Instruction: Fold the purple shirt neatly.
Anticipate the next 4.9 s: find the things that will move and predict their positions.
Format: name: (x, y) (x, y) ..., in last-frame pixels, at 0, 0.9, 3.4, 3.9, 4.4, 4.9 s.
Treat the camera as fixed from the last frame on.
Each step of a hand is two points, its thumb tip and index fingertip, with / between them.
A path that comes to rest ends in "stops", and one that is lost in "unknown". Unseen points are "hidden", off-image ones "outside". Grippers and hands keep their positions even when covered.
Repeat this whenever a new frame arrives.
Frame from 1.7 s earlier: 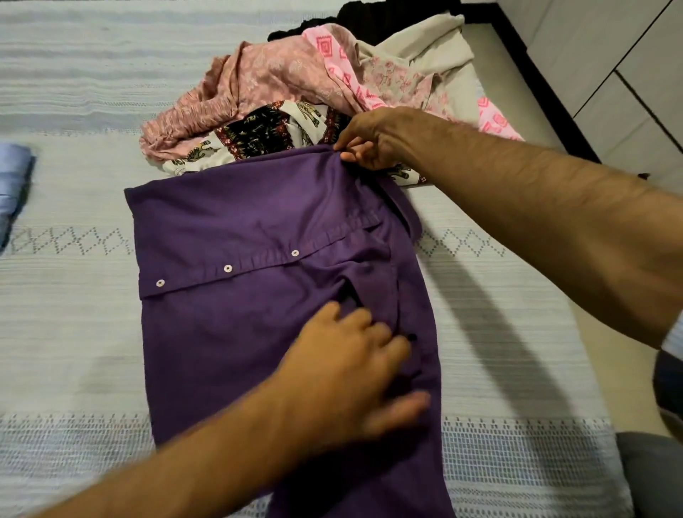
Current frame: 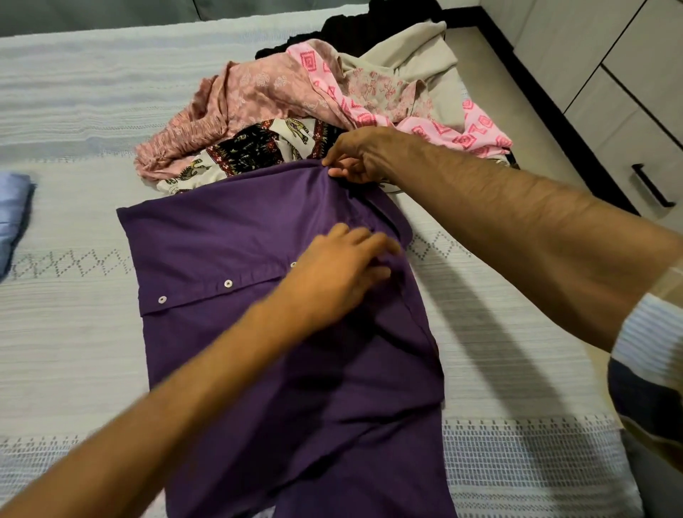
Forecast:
purple button-up shirt: (293, 342) (301, 331) (288, 324) (286, 332) (289, 321) (316, 313)
left hand: (389, 268)/(396, 246) (329, 249)/(342, 239) (446, 411)/(410, 375) (436, 392)/(425, 380) (470, 386)/(449, 368) (341, 204)/(325, 206)

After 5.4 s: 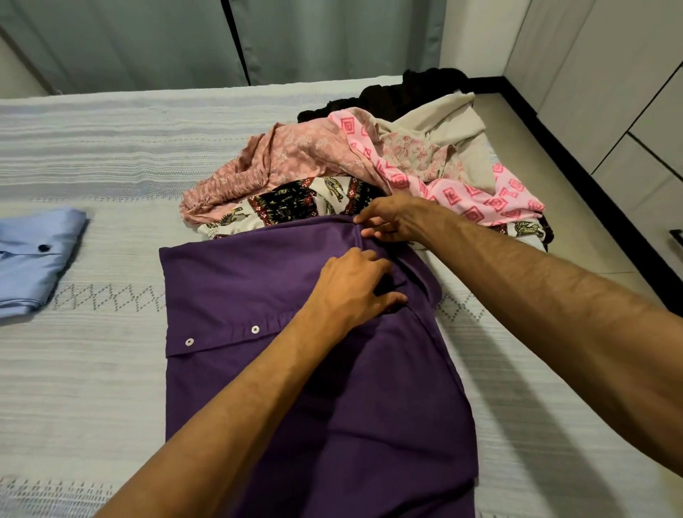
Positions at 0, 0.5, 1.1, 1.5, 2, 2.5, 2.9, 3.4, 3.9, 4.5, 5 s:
purple button-up shirt: (336, 368) (323, 369) (338, 373) (341, 382) (324, 366) (325, 367) (321, 378) outside outside outside outside
left hand: (408, 293)/(387, 274) (353, 238)/(349, 250) (405, 306)/(394, 291) (412, 300)/(409, 277) (228, 255)/(209, 236) (208, 274)/(181, 252) (181, 263)/(176, 256) outside outside outside outside
right hand: (356, 221)/(359, 219) (356, 222)/(360, 220) (355, 220)/(360, 218) (354, 221)/(360, 218) (358, 218)/(363, 211) (361, 208)/(366, 200) (364, 203)/(370, 193) (596, 502)/(569, 456) outside outside outside

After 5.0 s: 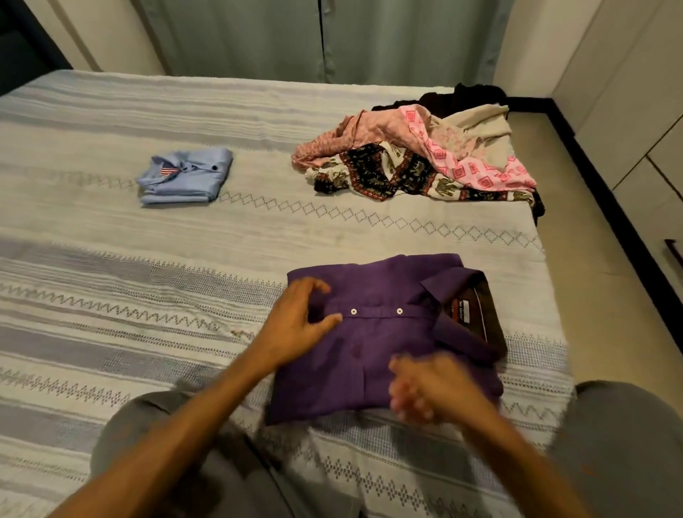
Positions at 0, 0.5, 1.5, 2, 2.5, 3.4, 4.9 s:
purple button-up shirt: (384, 333) (385, 338) (393, 308) (347, 445) (326, 431) (331, 434) (168, 211)
left hand: (341, 317)/(327, 293) (387, 290)/(383, 283) (337, 279)/(356, 265) (258, 489)/(290, 453) (238, 460)/(232, 461) (280, 390)/(256, 389) (140, 236)/(129, 232)
right hand: (390, 366)/(397, 395) (377, 365)/(385, 371) unknown

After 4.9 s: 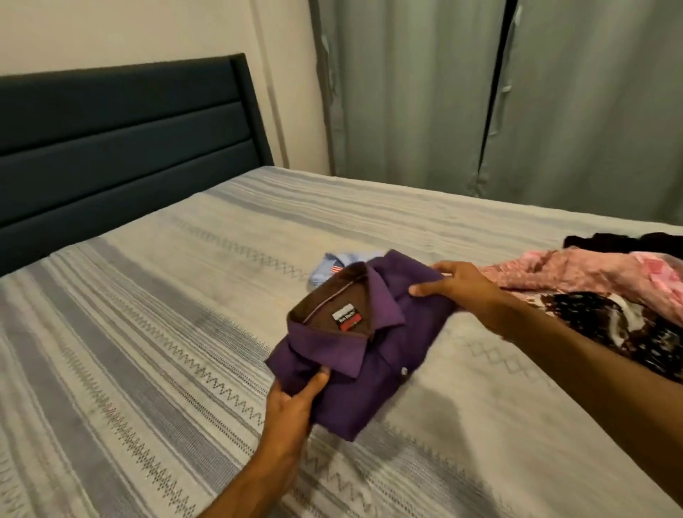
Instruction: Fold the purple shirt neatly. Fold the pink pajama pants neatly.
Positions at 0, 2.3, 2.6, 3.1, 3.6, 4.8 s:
purple button-up shirt: (361, 340) (329, 400) stops
dusty pink patterned pajama pants: (566, 270) (517, 361) (516, 447) (577, 353) (644, 411) outside
bright pink garment with square print: (660, 272) outside outside outside stops
left hand: (337, 372)/(318, 355) (598, 428)/(605, 435) (673, 418)/(668, 433) outside outside/(577, 358) unknown
right hand: (412, 293)/(417, 279) outside outside/(653, 434) unknown

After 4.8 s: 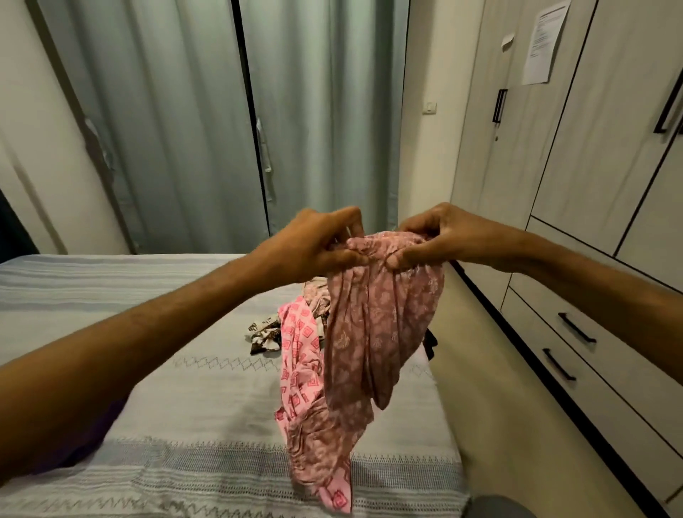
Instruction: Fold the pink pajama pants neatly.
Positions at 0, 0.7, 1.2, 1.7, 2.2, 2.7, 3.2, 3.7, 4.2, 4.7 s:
dusty pink patterned pajama pants: (363, 347) (302, 371) (255, 316) (272, 394) (305, 400) (322, 381) (312, 346) (306, 285) (329, 329) (306, 311)
left hand: (367, 256)/(359, 243) (282, 171)/(289, 177) (193, 117)/(217, 137) (200, 290)/(200, 271) (286, 300)/(295, 297) (313, 288)/(307, 273) (253, 242)/(254, 235) (212, 183)/(221, 169) (235, 233)/(248, 222) (225, 139)/(218, 170)
right hand: (398, 257)/(398, 258) (306, 285)/(296, 285) (274, 405)/(288, 344) (291, 301)/(283, 300) (339, 329)/(308, 290) (339, 280)/(315, 271) (370, 286)/(371, 292) (387, 157)/(412, 189) (410, 194)/(417, 213) (406, 168)/(405, 188)

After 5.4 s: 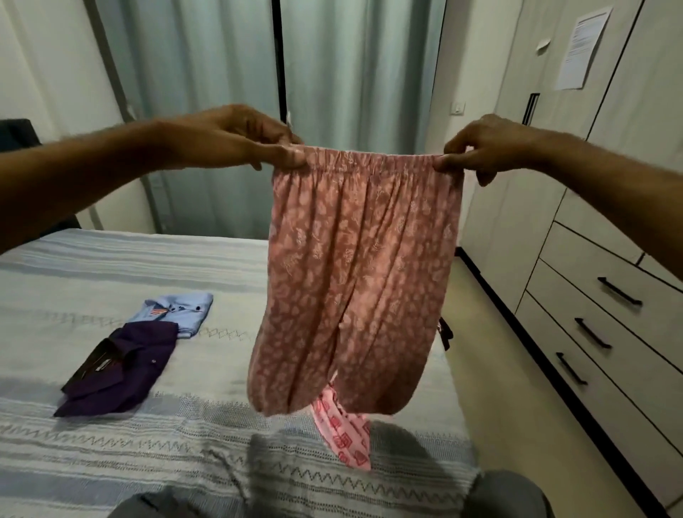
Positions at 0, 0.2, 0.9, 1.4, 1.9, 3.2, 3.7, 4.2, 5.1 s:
dusty pink patterned pajama pants: (355, 278) (353, 275) (355, 296) (363, 307) (330, 222) (344, 379) (340, 380) (338, 381) (335, 388)
left hand: (298, 156)/(300, 169) (309, 150)/(271, 158) (337, 186)/(313, 182) (317, 202)/(299, 203) (260, 114)/(245, 118) (319, 469)/(322, 464) (314, 480)/(307, 471) (305, 474)/(304, 458) (301, 486)/(315, 475)
right hand: (435, 163)/(450, 175) (442, 161)/(447, 178) (461, 182)/(455, 185) (433, 180)/(461, 191) (376, 103)/(391, 107) (419, 412)/(428, 419) (439, 436)/(429, 430) (427, 424)/(420, 424) (422, 413)/(418, 409)

